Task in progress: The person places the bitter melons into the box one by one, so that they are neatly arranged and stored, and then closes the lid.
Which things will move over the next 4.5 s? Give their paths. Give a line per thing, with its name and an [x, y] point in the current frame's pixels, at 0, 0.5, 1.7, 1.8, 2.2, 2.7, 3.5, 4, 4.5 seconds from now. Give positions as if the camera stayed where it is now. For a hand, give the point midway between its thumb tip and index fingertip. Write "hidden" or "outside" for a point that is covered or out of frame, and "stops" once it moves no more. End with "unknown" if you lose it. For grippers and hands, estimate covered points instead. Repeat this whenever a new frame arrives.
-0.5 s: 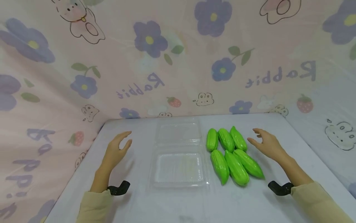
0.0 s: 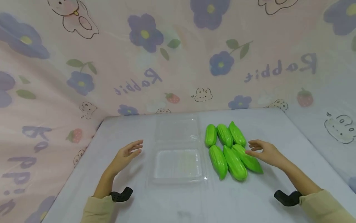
green bitter melon: [248, 159] [248, 159] [250, 156] [249, 155] [244, 151] [230, 150] [212, 153] [198, 155] [185, 158]
left hand: [143, 147] [150, 151] [153, 154] [153, 154] [152, 154] [153, 155] stops
right hand: [250, 149] [249, 155] [252, 152] [252, 150] [248, 147] [236, 147] [216, 150] [203, 150] [188, 155]

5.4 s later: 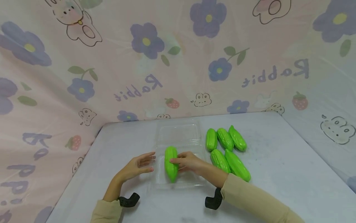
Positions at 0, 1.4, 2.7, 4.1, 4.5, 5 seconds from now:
green bitter melon: [171, 164] [163, 166] stops
right hand: [174, 162] [164, 167] [172, 166] [198, 161] [207, 157] [219, 150]

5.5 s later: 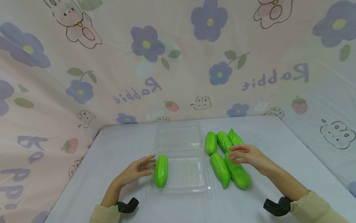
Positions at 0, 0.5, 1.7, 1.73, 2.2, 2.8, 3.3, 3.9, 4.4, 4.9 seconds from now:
green bitter melon: [238, 172] [238, 172] [238, 172] [238, 172] [238, 170] [238, 168] [237, 165] [232, 162] [224, 161] [218, 162]
right hand: [233, 152] [240, 156] [240, 165] [240, 165] unknown

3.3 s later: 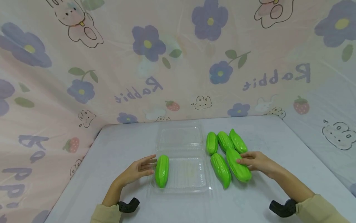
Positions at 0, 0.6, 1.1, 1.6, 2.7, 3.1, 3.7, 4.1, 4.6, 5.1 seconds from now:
green bitter melon: [238, 165] [233, 162] [225, 161] [219, 162] [201, 161] [193, 163] [186, 163] [180, 167] [179, 170] [177, 170]
right hand: [242, 159] [237, 157] [229, 156] [223, 157] [204, 155] [196, 158] [189, 159] [184, 163] [182, 167] [180, 169]

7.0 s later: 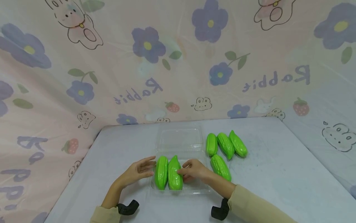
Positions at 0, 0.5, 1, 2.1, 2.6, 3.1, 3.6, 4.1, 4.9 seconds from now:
right hand: [182, 172] [186, 170] [191, 169] [210, 161] [218, 159] [224, 160] [228, 162] [229, 165] [225, 167]

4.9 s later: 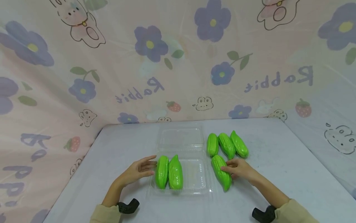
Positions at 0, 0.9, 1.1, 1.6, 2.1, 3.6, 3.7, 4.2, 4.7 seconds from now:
green bitter melon: [221, 172] [222, 170] [222, 169] [221, 165] [220, 161] [205, 162] [204, 162] [198, 163] [193, 164]
right hand: [226, 167] [227, 166] [227, 165] [227, 162] [225, 158] [209, 158] [208, 159] [203, 160] [198, 160]

